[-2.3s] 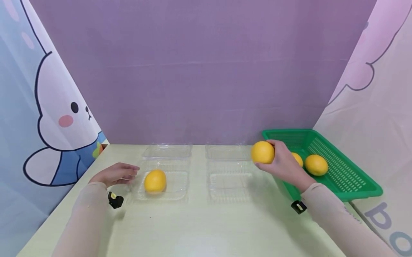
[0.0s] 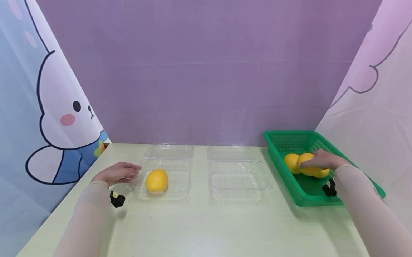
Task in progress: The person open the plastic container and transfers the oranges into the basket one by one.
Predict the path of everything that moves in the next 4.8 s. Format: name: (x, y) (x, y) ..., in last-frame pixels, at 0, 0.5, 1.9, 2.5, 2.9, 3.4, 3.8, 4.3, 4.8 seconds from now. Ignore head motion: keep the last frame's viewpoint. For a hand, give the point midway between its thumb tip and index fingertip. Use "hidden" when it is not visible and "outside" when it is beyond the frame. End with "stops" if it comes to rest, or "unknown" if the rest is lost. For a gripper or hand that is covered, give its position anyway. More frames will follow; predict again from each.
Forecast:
orange: (308, 164) (302, 167) (300, 176) stops
right hand: (307, 167) (301, 171) (293, 169) (293, 159) (292, 155) (282, 150) (269, 147) (252, 147) (235, 150)

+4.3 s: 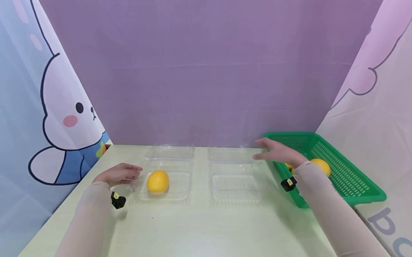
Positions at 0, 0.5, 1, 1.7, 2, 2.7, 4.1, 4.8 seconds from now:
right hand: (253, 149) (235, 151) (219, 155) (195, 162) (187, 165) (171, 171) (155, 176) (154, 180)

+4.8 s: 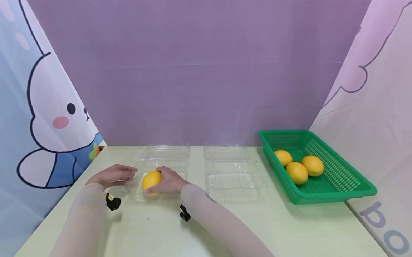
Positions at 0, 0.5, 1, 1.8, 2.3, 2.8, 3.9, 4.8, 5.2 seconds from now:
orange: (153, 182) (152, 182) (153, 181) (153, 178) (153, 176) (156, 174) (168, 170) (187, 165) (201, 161)
right hand: (149, 181) (149, 180) (149, 179) (149, 177) (149, 175) (152, 174) (164, 169) (184, 164) (198, 160)

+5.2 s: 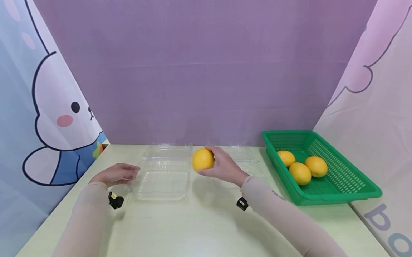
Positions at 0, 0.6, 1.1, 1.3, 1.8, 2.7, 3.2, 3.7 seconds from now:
orange: (203, 161) (222, 156) (236, 152) (243, 150) (261, 146) (291, 143) (298, 144) (299, 148)
right hand: (200, 160) (218, 155) (234, 151) (240, 149) (260, 144) (288, 139) (298, 140) (300, 145)

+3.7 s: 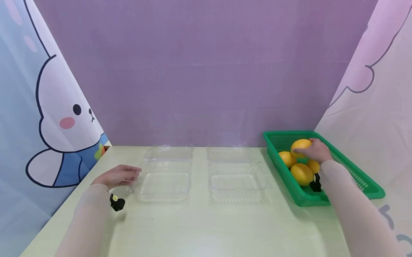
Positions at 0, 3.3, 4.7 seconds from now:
orange: (301, 148) (306, 161) (306, 161)

